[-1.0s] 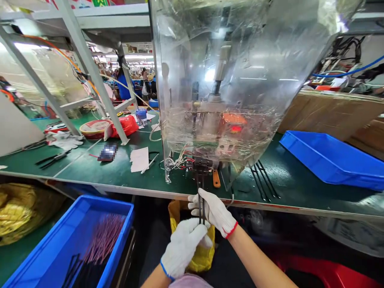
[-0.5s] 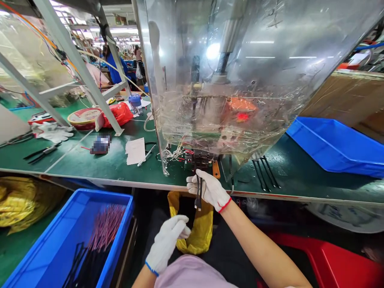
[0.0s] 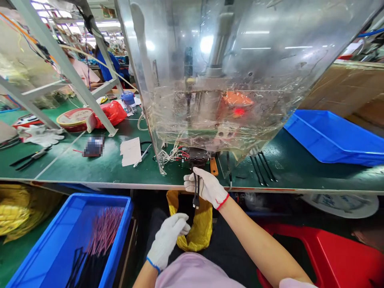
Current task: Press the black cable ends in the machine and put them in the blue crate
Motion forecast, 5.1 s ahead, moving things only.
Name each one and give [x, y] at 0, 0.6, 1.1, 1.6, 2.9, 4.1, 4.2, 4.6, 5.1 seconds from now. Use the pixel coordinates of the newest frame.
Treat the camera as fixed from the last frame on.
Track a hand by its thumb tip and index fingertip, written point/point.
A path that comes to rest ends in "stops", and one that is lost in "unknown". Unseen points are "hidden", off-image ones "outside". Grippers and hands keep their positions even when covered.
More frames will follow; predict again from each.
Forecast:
black cable pair: [196, 190] [193, 183] [193, 183] [192, 186] [197, 181] [188, 213] [188, 210] [187, 211] [184, 216]
black cable pair: [267, 166] [267, 166] [265, 154] [287, 161] hidden [196, 197] [196, 194] [197, 190] [196, 187]
left hand: [184, 218]/[186, 218] [182, 208]/[180, 205] [188, 184]/[184, 177] [198, 183]/[195, 179] [203, 197]/[206, 200] [192, 214]/[197, 218] [193, 210]/[198, 212] [190, 210]/[193, 215] [187, 215]/[190, 218]
right hand: [193, 168]/[191, 178] [235, 216]/[235, 224] [262, 152]/[266, 155] [276, 151]/[268, 149] unknown

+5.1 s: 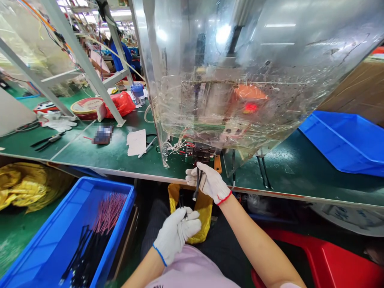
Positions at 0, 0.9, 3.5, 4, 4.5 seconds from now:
black cable pair: [183, 210] [184, 222] [181, 225] [165, 211] [143, 191]
left hand: [186, 208]/[189, 211] [179, 235]/[177, 248] [177, 242]/[177, 251] unknown
right hand: [196, 163]/[194, 173] [189, 196]/[183, 203] [187, 199]/[183, 205] unknown

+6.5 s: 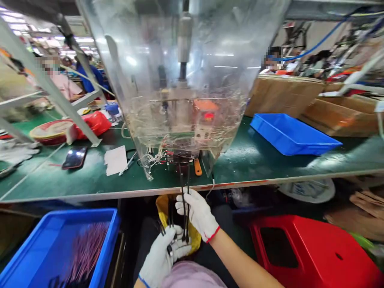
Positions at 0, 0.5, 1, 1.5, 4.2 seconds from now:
black cable pair: [163, 230] [169, 229] [161, 230] [158, 233] [118, 266]
black cable pair: [170, 224] [174, 226] [166, 224] [164, 225] [130, 258]
black cable pair: [185, 204] [183, 194] [184, 192] [184, 189] [183, 186]
left hand: [175, 229]/[178, 230] [173, 211]/[177, 208] [166, 218]/[169, 216] [165, 219]/[167, 217] [140, 269]/[142, 254]
right hand: [184, 194]/[182, 191] [177, 179]/[176, 192] [178, 175]/[178, 185] [178, 172]/[179, 181] [180, 208]/[188, 214]

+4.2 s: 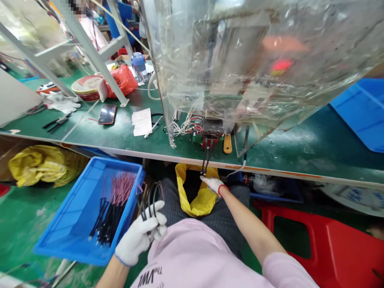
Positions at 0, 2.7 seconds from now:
black cable pair: [143, 210] [149, 216]
black cable pair: [152, 206] [165, 208]
left hand: [160, 217]/[162, 206] [166, 223]/[172, 219]

